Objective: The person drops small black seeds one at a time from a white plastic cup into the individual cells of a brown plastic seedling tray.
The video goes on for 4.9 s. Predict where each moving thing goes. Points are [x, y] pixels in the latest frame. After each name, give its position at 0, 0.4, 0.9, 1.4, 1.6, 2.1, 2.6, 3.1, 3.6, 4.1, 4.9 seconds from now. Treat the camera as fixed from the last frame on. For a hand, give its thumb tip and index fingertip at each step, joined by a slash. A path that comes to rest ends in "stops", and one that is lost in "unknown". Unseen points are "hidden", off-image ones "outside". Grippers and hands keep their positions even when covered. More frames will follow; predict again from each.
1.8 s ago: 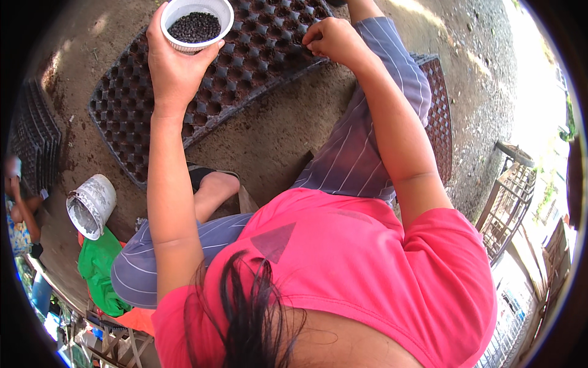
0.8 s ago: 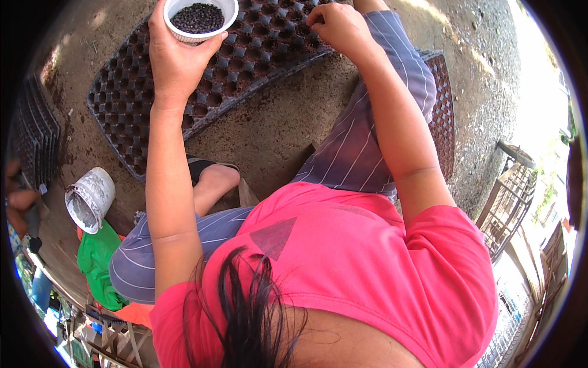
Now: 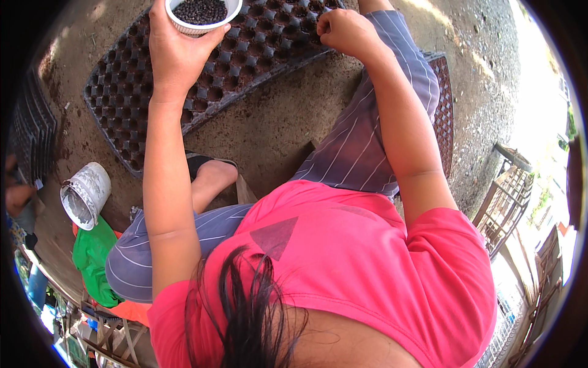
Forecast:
white plastic cup of black seeds: [203, 9] [208, 10] [210, 12] [239, 18] [260, 22] [222, 12] [238, 23] [201, 13] [211, 12] [221, 11] [196, 9]
left hand: [220, 24]/outside [221, 26]/outside [225, 26]/outside [259, 32]/outside [284, 29]/outside [236, 25]/outside [258, 27]/outside [216, 23]/outside unknown
right hand: [326, 36]/[321, 31] [311, 28]/[317, 26] [310, 29]/[314, 27] [270, 8]/[278, 8] [262, 26]/[265, 22] [299, 25]/[294, 20] [242, 3]/[242, 2] [291, 10]/[283, 8] [291, 9]/[283, 8] [231, 6]/[229, 4] outside

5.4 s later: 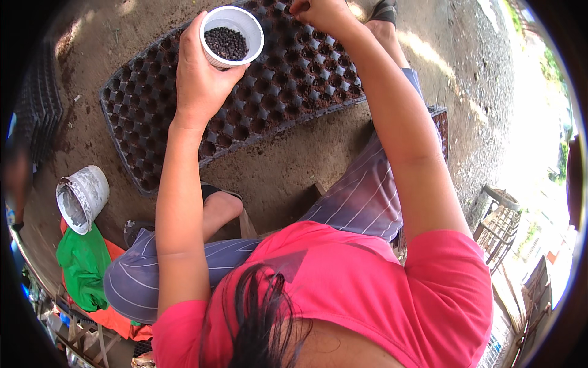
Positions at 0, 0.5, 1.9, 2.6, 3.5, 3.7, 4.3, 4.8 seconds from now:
left hand: [243, 58]/[206, 11] [250, 61]/[218, 12] [241, 58]/[208, 13] [240, 58]/[204, 15] [241, 60]/[205, 14] [243, 60]/[208, 14] [249, 57]/[215, 10] [247, 63]/[213, 15]
right hand: [303, 19]/[295, 13] [312, 20]/[309, 17] outside [298, 4]/[291, 4] outside outside outside [246, 56]/[241, 51]

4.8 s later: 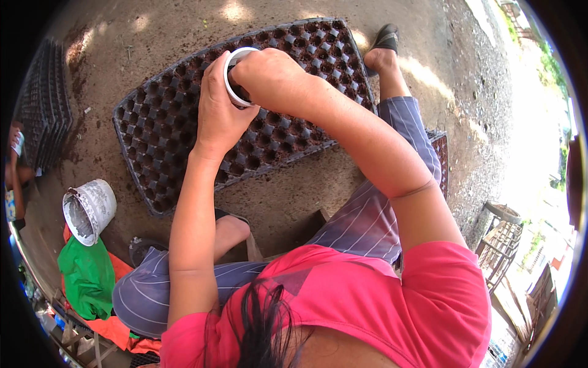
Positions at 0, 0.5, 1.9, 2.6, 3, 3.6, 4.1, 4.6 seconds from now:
left hand: [259, 98]/[228, 50] [243, 90]/[208, 49] unknown
right hand: [257, 92]/[252, 86] [284, 23]/[281, 21] [289, 41]/[286, 35] [252, 88]/[250, 87] [246, 87]/[242, 84] [267, 62]/[257, 55] [296, 69]/[294, 60] [301, 70]/[298, 63]

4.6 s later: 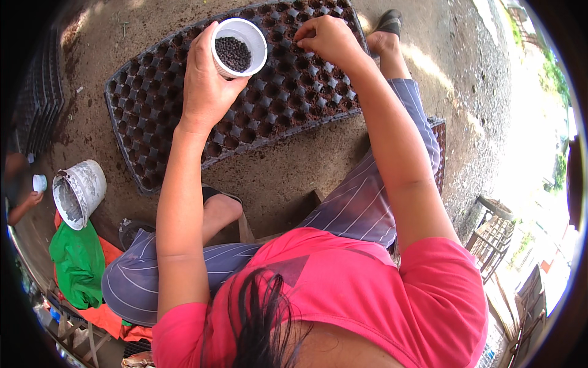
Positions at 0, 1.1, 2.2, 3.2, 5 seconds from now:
white plastic cup of black seeds: [239, 48] [252, 55] [232, 49] [224, 60] hidden
left hand: [246, 69]/[217, 22] [257, 74]/[232, 26] [245, 66]/[212, 18] [234, 62]/[199, 12] unknown
right hand: [302, 44]/[299, 37] [289, 49]/[282, 42] [313, 77]/[306, 71] [320, 90]/[310, 86] [325, 101]/[320, 98]

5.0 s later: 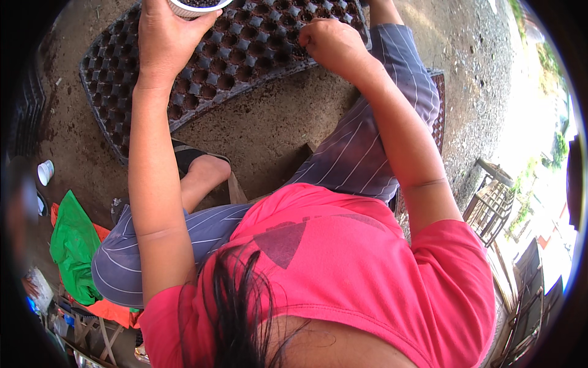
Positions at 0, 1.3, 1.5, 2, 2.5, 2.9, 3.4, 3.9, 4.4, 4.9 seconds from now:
white plastic cup of black seeds: hidden [201, 8] [197, 10] [189, 15] outside [196, 8] [203, 9] [252, 2] [255, 5] [252, 12]
right hand: [311, 42]/[305, 41] [294, 50]/[292, 44] [305, 49]/[303, 47] [296, 45]/[294, 42] [314, 111]/[316, 106] [301, 104]/[302, 101] [287, 86]/[291, 83] [261, 21]/[262, 16] [262, 24]/[267, 21] [259, 7]/[266, 9]

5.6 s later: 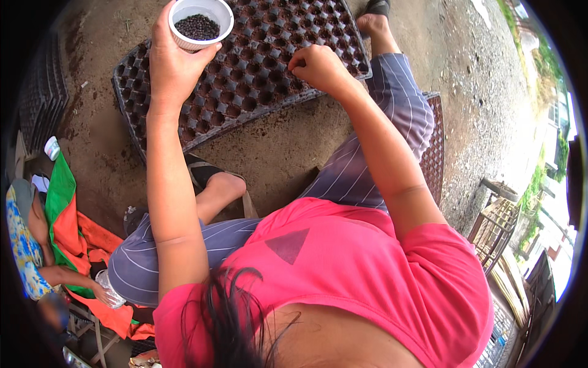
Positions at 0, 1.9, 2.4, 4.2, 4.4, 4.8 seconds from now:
white plastic cup of black seeds: [200, 23] hidden [221, 43] [226, 38] [222, 38] [220, 37]
right hand: [295, 69]/[291, 66] [287, 54]/[283, 48] [292, 71]/[290, 66] [274, 32]/[271, 26] [284, 39]/[278, 35] [282, 29]/[273, 25]

